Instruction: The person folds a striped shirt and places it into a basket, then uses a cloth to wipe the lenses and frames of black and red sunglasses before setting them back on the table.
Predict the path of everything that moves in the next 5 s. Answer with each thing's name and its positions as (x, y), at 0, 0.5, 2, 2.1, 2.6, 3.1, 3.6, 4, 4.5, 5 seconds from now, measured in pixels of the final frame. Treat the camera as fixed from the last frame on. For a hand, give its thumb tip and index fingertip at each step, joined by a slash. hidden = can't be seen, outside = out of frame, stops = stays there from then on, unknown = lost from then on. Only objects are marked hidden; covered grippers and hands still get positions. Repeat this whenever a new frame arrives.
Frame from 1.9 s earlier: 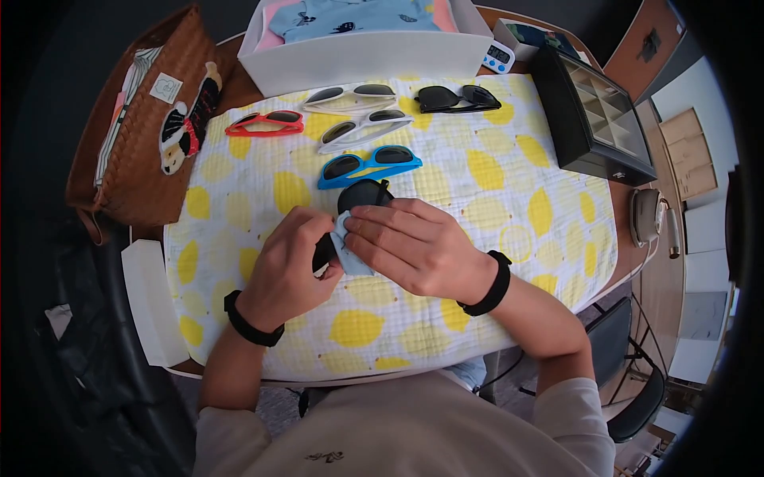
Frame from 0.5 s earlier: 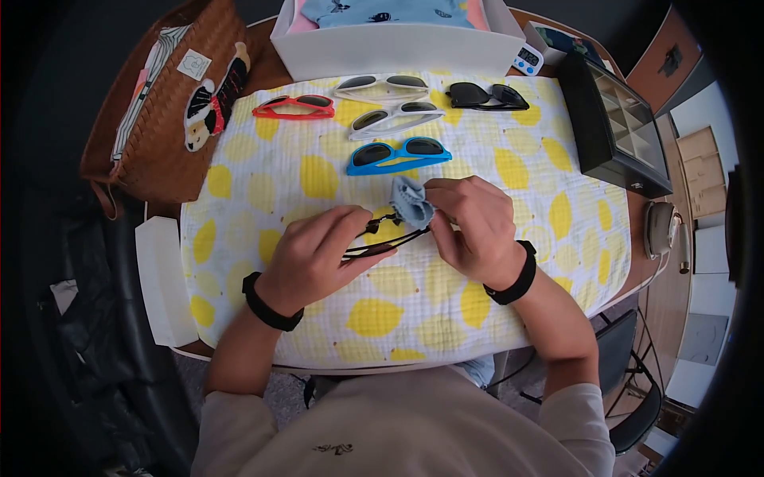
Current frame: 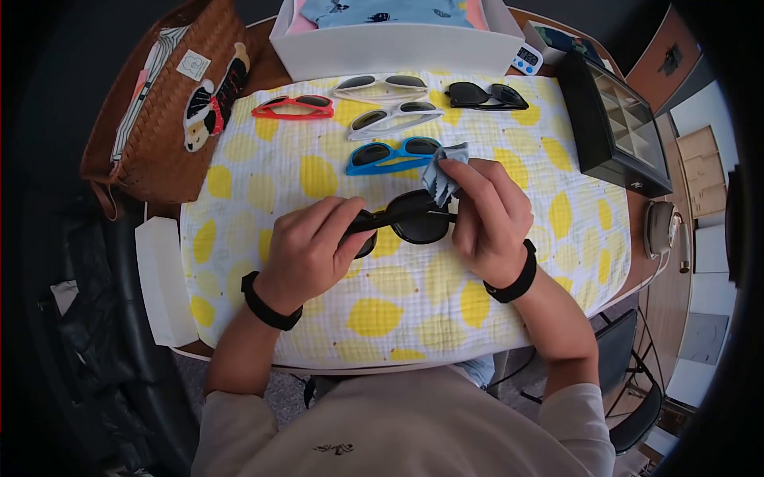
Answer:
black round sunglasses: (384, 218) (379, 214) (384, 217) (386, 217) (395, 217) (394, 219) (377, 211) (414, 200) (412, 203) (396, 177)
light blue cleaning cloth: (444, 173) (426, 167) (417, 187) (421, 185) (432, 189) (439, 189) (429, 158) (459, 137) (458, 139) (470, 121)
left hand: (369, 232)/(359, 204) (362, 225)/(360, 197) (350, 214)/(331, 181) (343, 207)/(331, 184) (352, 211)/(344, 194) (338, 198)/(337, 186) (303, 215)/(310, 205) (384, 263)/(338, 217) (382, 258)/(353, 217) (373, 229)/(332, 208)
right hand: (464, 192)/(446, 160) (412, 208)/(425, 166) (405, 218)/(430, 201) (408, 216)/(433, 198) (441, 211)/(455, 198) (461, 191)/(458, 188) (441, 176)/(449, 167) (472, 156)/(474, 156) (471, 155)/(473, 156) (468, 158)/(473, 137)

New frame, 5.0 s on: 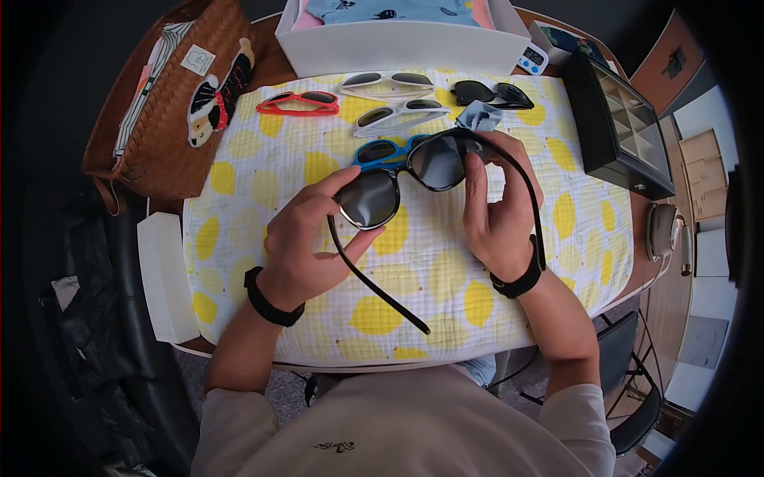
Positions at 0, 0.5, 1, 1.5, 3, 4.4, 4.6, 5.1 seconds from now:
light blue cleaning cloth: (477, 119) (468, 135) (447, 144) (446, 146) (447, 167) (454, 167) (448, 172) (456, 167)
left hand: (378, 226)/(338, 205) (372, 224)/(329, 203) (373, 228)/(336, 208) (374, 227)/(338, 208) (379, 237)/(340, 232) (382, 244)/(349, 220) (380, 241)/(346, 219) (378, 238)/(343, 218)
right hand: (475, 157)/(480, 136) (467, 166)/(471, 147) (441, 192)/(429, 167) (443, 190)/(426, 172) (423, 184)/(464, 122) (448, 164)/(461, 133) (438, 175)/(453, 131) (461, 169)/(458, 118)

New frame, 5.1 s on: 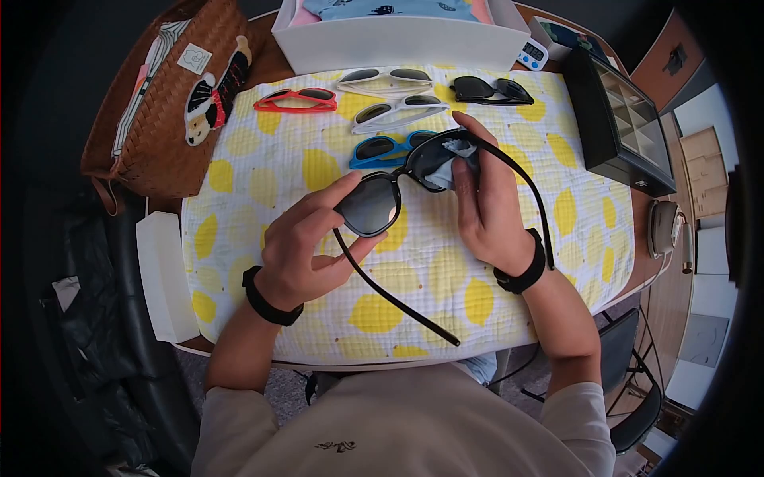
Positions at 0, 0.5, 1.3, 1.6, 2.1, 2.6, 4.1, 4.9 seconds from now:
right hand: (460, 165)/(457, 113) (430, 179)/(451, 125) (463, 163)/(456, 126) (455, 169)/(456, 119) (426, 177)/(459, 127) (454, 153)/(464, 129) (461, 167)/(457, 128) (455, 158)/(465, 125)

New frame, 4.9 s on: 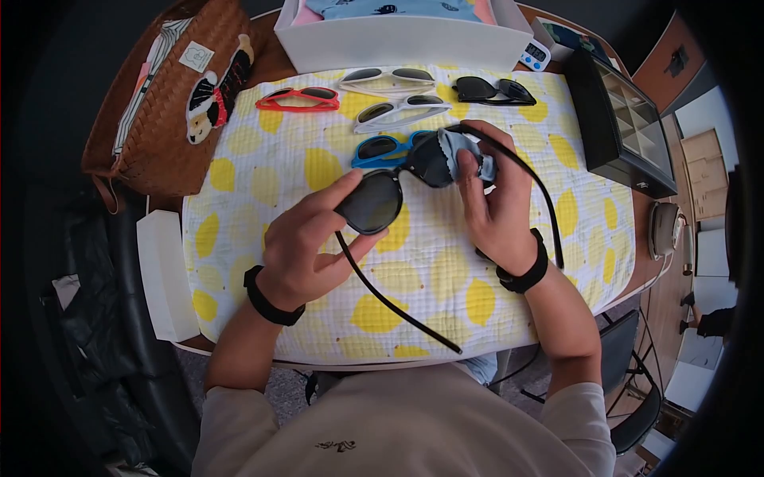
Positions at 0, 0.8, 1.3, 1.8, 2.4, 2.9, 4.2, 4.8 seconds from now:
black round sunglasses: (402, 174) (420, 193) (406, 176) (407, 177) (402, 173) (399, 171) (401, 171) (396, 166)
light blue cleaning cloth: (464, 156) (443, 216) (396, 224) (393, 220) (385, 219) (379, 208) (375, 224) (382, 222)
left hand: (374, 232)/(342, 212) (391, 248)/(362, 233) (384, 240)/(347, 217) (382, 237)/(348, 217) (376, 231)/(344, 214) (371, 229)/(343, 212) (363, 227)/(343, 213) (370, 227)/(338, 212)
right hand: (458, 158)/(468, 125) (447, 223)/(442, 186) (415, 248)/(387, 207) (422, 241)/(382, 205) (416, 251)/(379, 215) (412, 247)/(362, 200) (412, 251)/(362, 207) (419, 248)/(381, 195)

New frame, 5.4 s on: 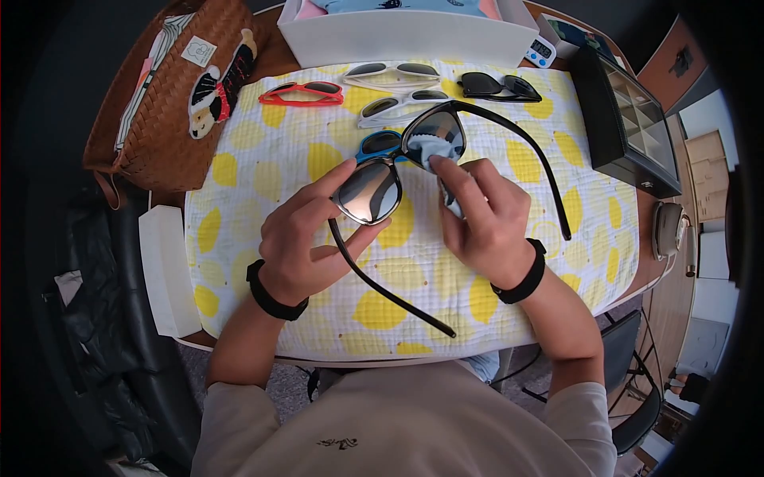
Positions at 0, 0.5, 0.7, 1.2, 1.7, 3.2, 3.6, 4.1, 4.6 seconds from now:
light blue cleaning cloth: (434, 160) (448, 158) (454, 153) (440, 156) (438, 157) (448, 159) (435, 158) (460, 149) (471, 148)
right hand: (449, 201)/(439, 157) (451, 187)/(443, 161) (464, 179)/(457, 151) (443, 201)/(436, 164) (453, 190)/(436, 165) (463, 185)/(448, 163) (453, 190)/(441, 161) (471, 178)/(457, 153) (466, 177)/(471, 147)

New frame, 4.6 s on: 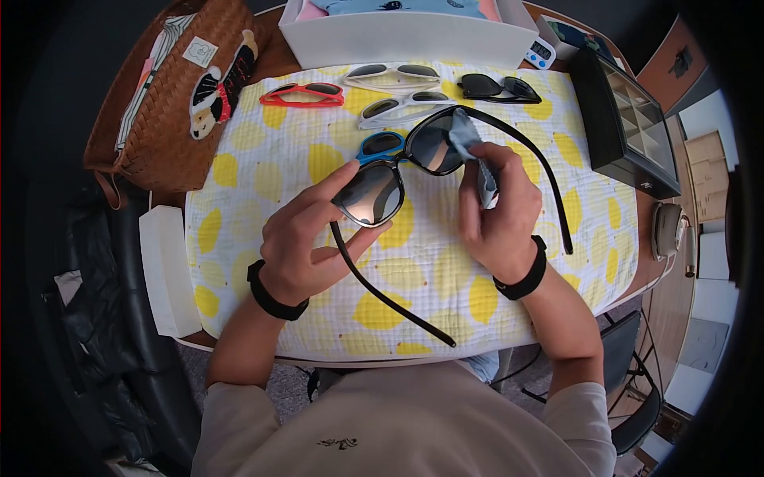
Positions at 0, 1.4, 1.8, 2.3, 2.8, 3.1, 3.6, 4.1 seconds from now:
light blue cleaning cloth: (470, 149) (392, 195) (388, 200) (385, 212) (390, 200) (397, 205) (386, 214) (398, 204)
right hand: (465, 178)/(471, 148) (428, 235)/(385, 188) (419, 237)/(372, 197) (416, 240)/(376, 201) (422, 236)/(373, 192) (425, 238)/(380, 192) (417, 239)/(363, 204) (427, 239)/(386, 185)

